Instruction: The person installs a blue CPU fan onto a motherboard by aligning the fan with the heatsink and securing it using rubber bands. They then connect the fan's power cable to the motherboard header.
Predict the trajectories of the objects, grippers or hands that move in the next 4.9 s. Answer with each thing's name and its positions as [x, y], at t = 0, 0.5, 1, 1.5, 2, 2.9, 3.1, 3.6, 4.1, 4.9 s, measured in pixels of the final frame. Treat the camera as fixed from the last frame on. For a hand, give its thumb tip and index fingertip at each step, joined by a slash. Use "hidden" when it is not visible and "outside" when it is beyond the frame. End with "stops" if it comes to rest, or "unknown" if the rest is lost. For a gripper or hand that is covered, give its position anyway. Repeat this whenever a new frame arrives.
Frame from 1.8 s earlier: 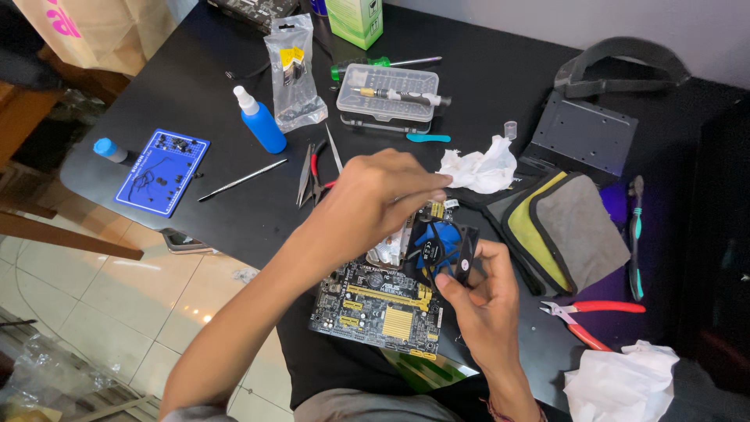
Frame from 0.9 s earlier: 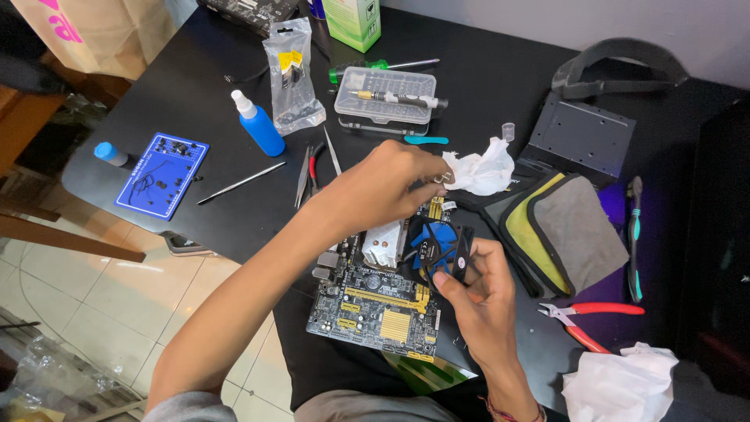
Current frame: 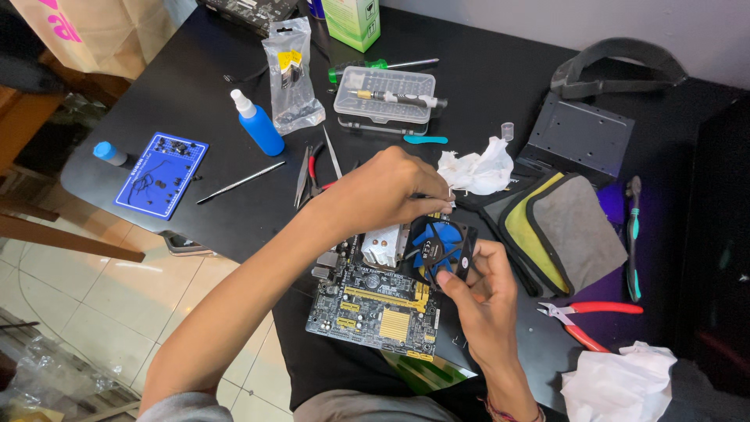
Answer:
wire fan clip: [455, 202] [468, 224] [460, 232] [457, 236] stops
left hand: [451, 209]/[444, 208] [442, 215]/[437, 219] [412, 216]/[419, 222] [424, 221]/[438, 235] [424, 227]/[419, 238] [399, 220]/[412, 234] [397, 221]/[414, 235] [388, 221]/[407, 231] [401, 218]/[397, 228] [405, 212]/[428, 225]
right hand: [442, 273]/[457, 253] [450, 284]/[465, 263] [442, 290]/[461, 272] stops

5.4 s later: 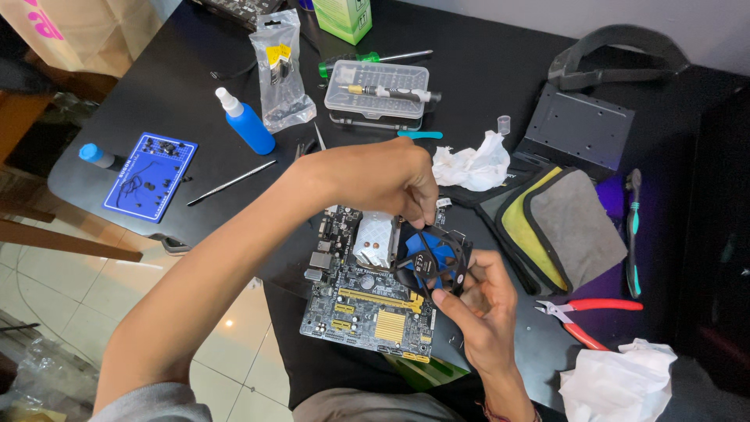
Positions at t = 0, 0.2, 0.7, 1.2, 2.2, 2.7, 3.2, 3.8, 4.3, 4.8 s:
black CPU fan with blue blades: [432, 258] [432, 258] [434, 258] [436, 257] [430, 252] [428, 253] [428, 243] [432, 232] [423, 228] [414, 231]
left hand: [401, 207]/[422, 228] [407, 214]/[425, 229] [391, 209]/[411, 230] [422, 242]/[418, 229] [420, 214]/[413, 222] [433, 222]/[410, 222] [429, 209]/[425, 215] [427, 168]/[410, 204] [411, 139]/[406, 196] [400, 138]/[401, 192]
right hand: [436, 291]/[452, 269] [437, 290]/[453, 269] [437, 286]/[453, 260] [438, 265]/[453, 265] [429, 254]/[448, 262] [428, 255]/[446, 265] [424, 245]/[445, 259] [416, 234]/[437, 243] [407, 228]/[427, 234] [416, 229]/[430, 234]

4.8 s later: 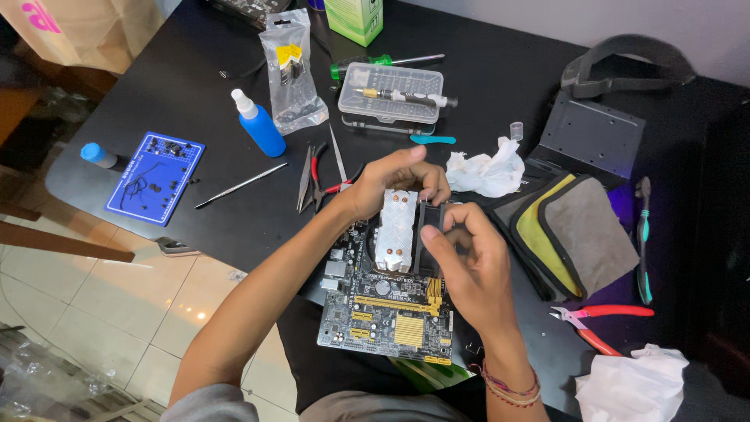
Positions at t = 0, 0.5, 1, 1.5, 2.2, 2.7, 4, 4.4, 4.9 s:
black CPU fan with blue blades: [430, 238] [436, 239] [430, 238] [426, 239] [425, 243] [425, 241] [432, 274] [440, 265] [445, 249]
motherboard with silver heatsink: [390, 282] [391, 284] [392, 284] [390, 286] [388, 289] [387, 284] [389, 273] [396, 273] [410, 272]
left hand: [420, 146]/[419, 199] [440, 190]/[422, 208] [430, 182]/[424, 206] [427, 166]/[420, 200] [422, 165]/[419, 210] [415, 180]/[415, 210] [404, 174]/[409, 210] [404, 196]/[410, 211] [386, 224]/[408, 203]
right hand: [433, 236]/[446, 241] [444, 232]/[447, 248] [437, 227]/[442, 245] [429, 227]/[436, 243] [419, 240]/[429, 249] [390, 286]/[437, 253] [424, 276]/[428, 248] [418, 276]/[425, 241] [414, 288]/[415, 220]

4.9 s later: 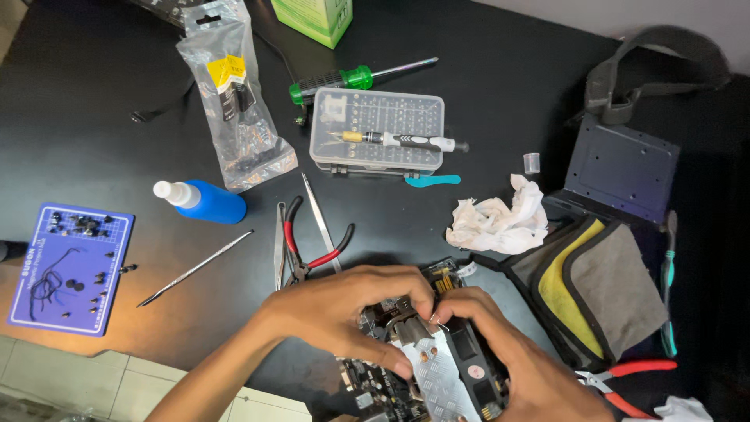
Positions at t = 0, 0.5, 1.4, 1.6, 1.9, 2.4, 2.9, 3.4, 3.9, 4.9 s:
black CPU fan with blue blades: [475, 367] [477, 356] [488, 351] [479, 336] [475, 332] [474, 332] [473, 333] [467, 330] [465, 332] [496, 339]
motherboard with silver heatsink: [428, 375] [433, 366] [443, 377] [437, 372] [432, 373] [433, 375] [433, 376] [434, 370] [431, 372] [452, 398]
wire fan clip: [432, 321] [431, 328] [440, 337] [434, 337] [427, 338] [432, 341] [434, 336] hidden hidden hidden
left hand: [409, 374]/[427, 321] [409, 384]/[427, 322] [428, 395]/[430, 336] [423, 395]/[429, 337] [422, 391]/[425, 339] [415, 386]/[422, 343] [420, 375]/[430, 334] [413, 362]/[423, 323] [413, 368]/[433, 306] [439, 379]/[446, 324]
right hand: outside/[430, 319] [457, 414]/[442, 308] [473, 415]/[453, 307] [474, 409]/[455, 305] [441, 382]/[458, 307] [442, 381]/[457, 309] [432, 375]/[457, 309] [437, 382]/[459, 309] [437, 380]/[460, 310] [456, 394]/[483, 308]

